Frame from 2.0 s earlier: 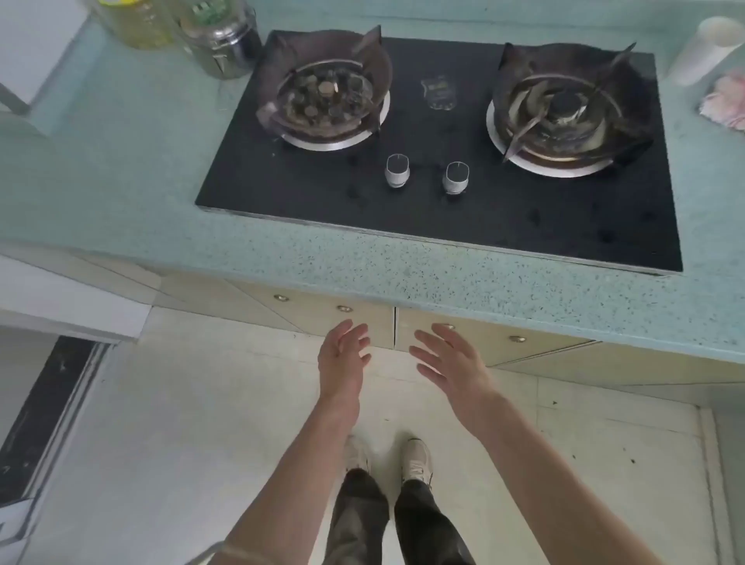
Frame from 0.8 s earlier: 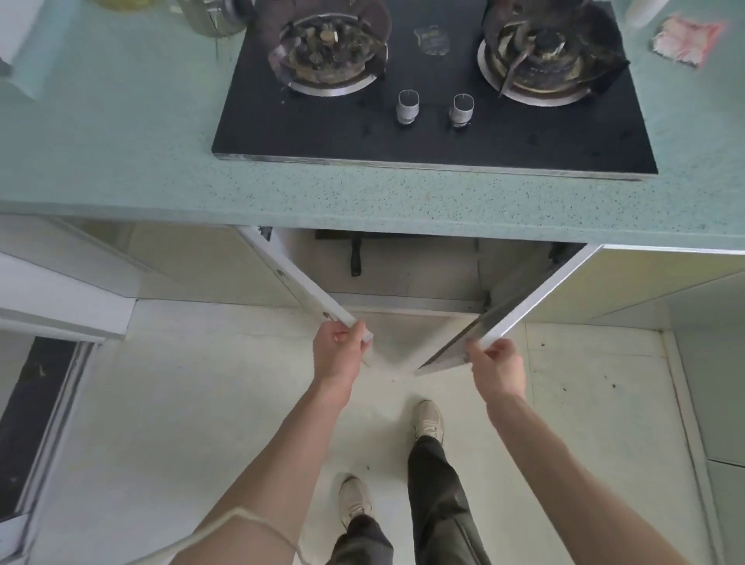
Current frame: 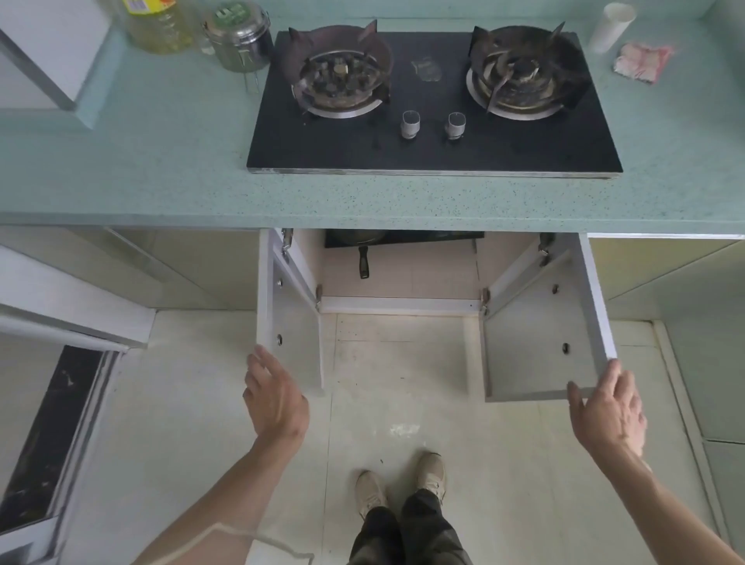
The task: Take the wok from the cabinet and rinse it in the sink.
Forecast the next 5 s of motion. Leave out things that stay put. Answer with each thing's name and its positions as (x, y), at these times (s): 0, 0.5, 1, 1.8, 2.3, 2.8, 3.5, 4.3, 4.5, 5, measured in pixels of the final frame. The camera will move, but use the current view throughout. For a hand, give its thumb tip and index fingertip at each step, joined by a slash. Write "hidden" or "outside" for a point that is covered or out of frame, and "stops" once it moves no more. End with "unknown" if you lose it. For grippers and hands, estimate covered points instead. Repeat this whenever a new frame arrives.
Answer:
black wok with long handle: (362, 239) (362, 239) (362, 239) (362, 239) (362, 239) (342, 259) (345, 285) (317, 361) (276, 459) hidden
cabinet door: (291, 312) (262, 317) stops
cabinet door: (547, 326) (561, 323) (574, 327) stops
left hand: (294, 399)/(256, 360) (267, 378)/(208, 346) (313, 352)/(284, 328) (367, 307)/(355, 301) (356, 291)/(347, 284) (350, 283)/(347, 279) (379, 316)/(386, 323) (382, 402)/(384, 415) (393, 439)/(397, 460) outside
right hand: (572, 387)/(618, 367) (612, 388)/(658, 364) (513, 355)/(538, 333) (398, 305)/(406, 301) (369, 273)/(374, 278) (357, 269)/(360, 270) (378, 342)/(381, 340) (381, 432)/(377, 456) (392, 485)/(385, 521) outside

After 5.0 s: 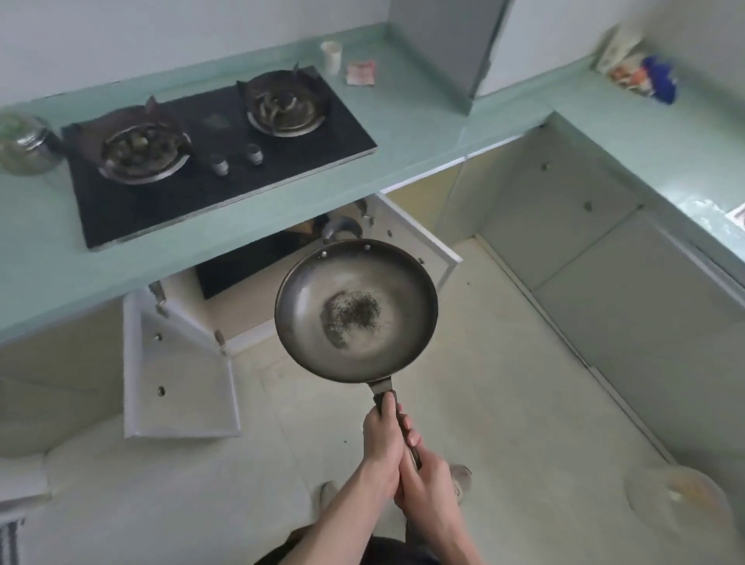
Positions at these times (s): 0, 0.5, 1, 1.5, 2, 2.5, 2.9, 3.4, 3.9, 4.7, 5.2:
black wok with long handle: (356, 311) (638, 233) outside outside outside outside outside outside outside outside outside
left hand: (392, 399)/(400, 414) (562, 342)/(573, 358) (724, 320)/(737, 337) outside outside outside outside outside outside outside outside
right hand: (395, 444)/(389, 465) (568, 383)/(568, 414) (733, 356)/(730, 383) outside outside outside outside outside outside outside outside

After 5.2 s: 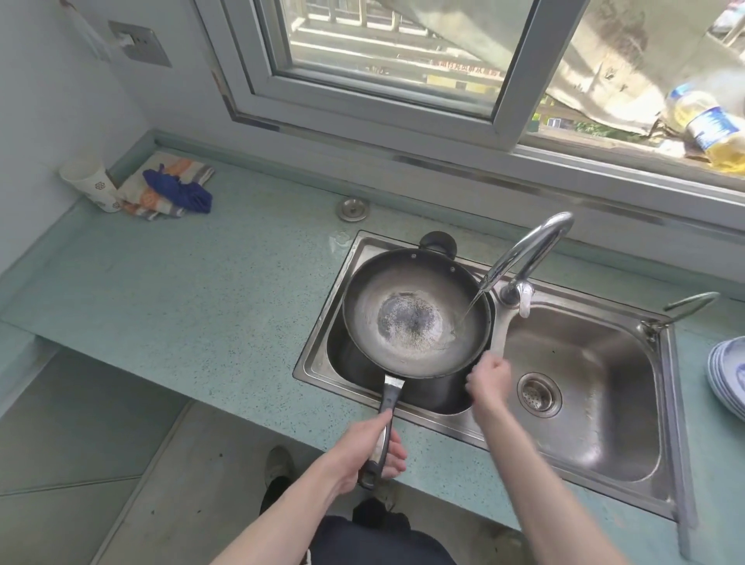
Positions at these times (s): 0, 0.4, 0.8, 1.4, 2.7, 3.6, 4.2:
black wok with long handle: (417, 315) (420, 313) (418, 313) (428, 316) (435, 293) (430, 295) (438, 308)
left hand: (392, 412)/(398, 442) (390, 401)/(387, 435) (401, 412)/(407, 448) (398, 422)/(401, 459) (402, 417)/(406, 453) (404, 412)/(409, 453) (413, 401)/(420, 446)
right hand: (489, 348)/(479, 365) (383, 385)/(374, 403) (392, 380)/(385, 396) (398, 382)/(392, 399) (398, 369)/(393, 382) (399, 368)/(401, 382) (404, 370)/(406, 380)

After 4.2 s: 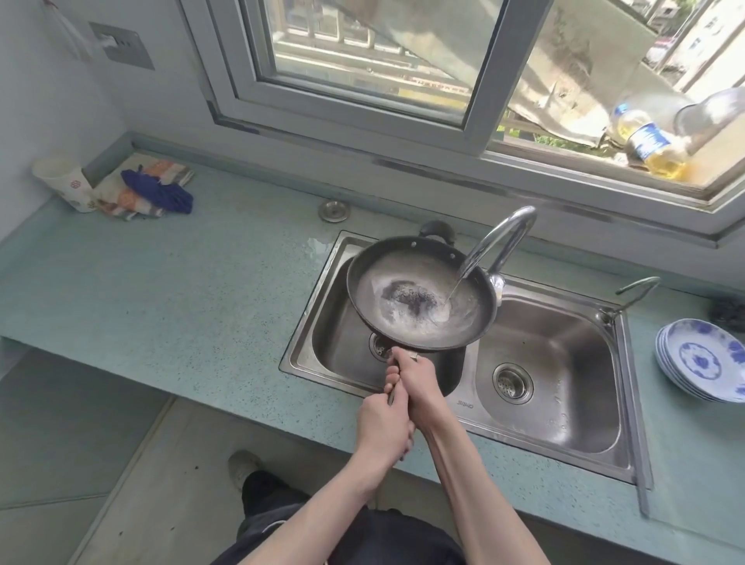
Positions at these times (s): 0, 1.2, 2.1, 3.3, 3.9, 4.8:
left hand: (400, 380)/(407, 420) (402, 391)/(406, 429) (407, 393)/(416, 428) (412, 404)/(432, 440) (416, 389)/(428, 422) (416, 381)/(428, 416)
right hand: (390, 355)/(392, 363) (395, 362)/(397, 371) (395, 362)/(398, 372) (397, 362)/(398, 374) (403, 354)/(403, 366) (401, 345)/(400, 358)

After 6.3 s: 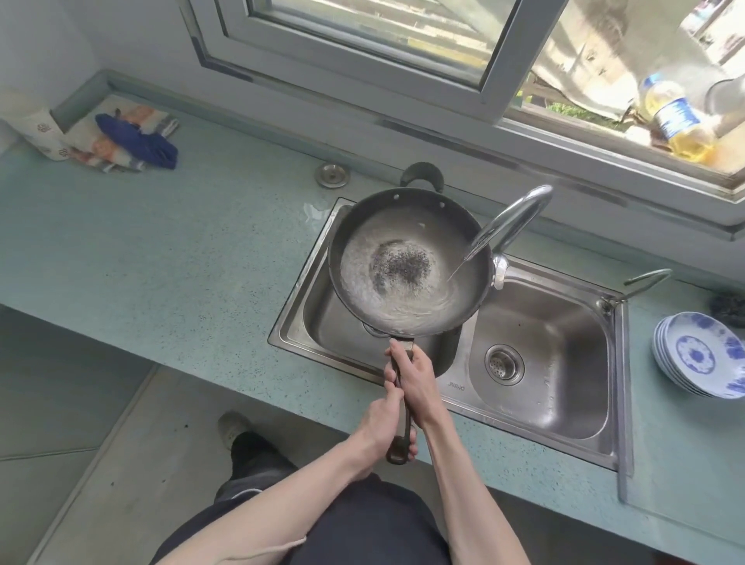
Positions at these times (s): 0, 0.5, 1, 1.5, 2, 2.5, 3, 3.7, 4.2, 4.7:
black wok with long handle: (410, 263) (410, 273) (415, 257) (415, 269) (407, 250) (426, 259) (414, 262) (417, 252) (427, 260) (420, 251)
left hand: (396, 381)/(415, 423) (395, 371)/(403, 407) (400, 369)/(406, 410) (397, 368)/(404, 414) (411, 368)/(421, 410) (410, 372)/(422, 417) (415, 360)/(429, 402) (425, 368)/(437, 412) (416, 366)/(432, 415) (415, 362)/(426, 407)
right hand: (391, 340)/(389, 355) (386, 334)/(385, 348) (390, 330)/(387, 343) (388, 333)/(388, 347) (393, 320)/(388, 334) (397, 333)/(401, 345) (394, 324)/(394, 338) (404, 323)/(399, 336) (401, 332)/(404, 346) (399, 321)/(393, 333)

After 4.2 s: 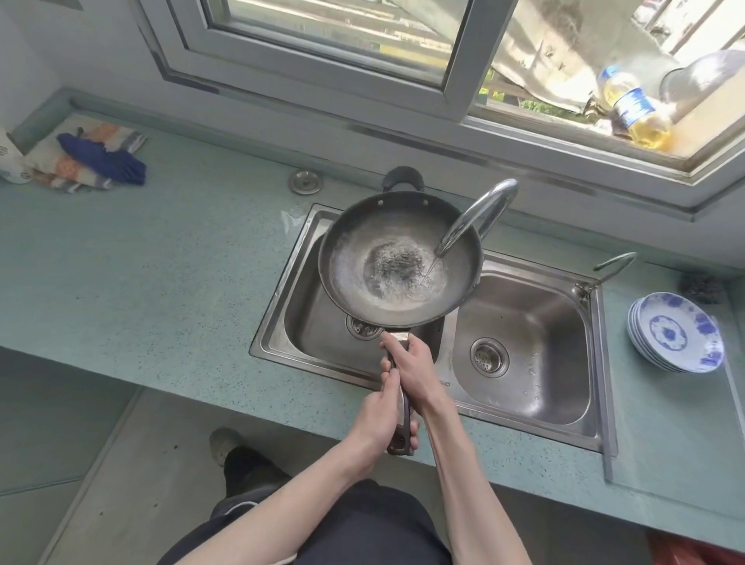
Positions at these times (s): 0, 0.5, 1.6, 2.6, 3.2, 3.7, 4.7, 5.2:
black wok with long handle: (400, 260) (391, 252) (400, 264) (399, 272) (400, 264) (405, 257) (360, 258) (356, 246)
left hand: (396, 366)/(414, 414) (393, 362)/(408, 406) (393, 372)/(406, 411) (393, 375)/(415, 427) (391, 374)/(409, 421) (415, 391)/(417, 430) (360, 373)/(363, 402) (341, 370)/(341, 379)
right hand: (380, 333)/(384, 347) (377, 322)/(372, 335) (375, 333)/(379, 345) (377, 344)/(382, 357) (379, 335)/(377, 349) (383, 339)/(386, 354) (337, 326)/(344, 352) (313, 334)/(329, 351)

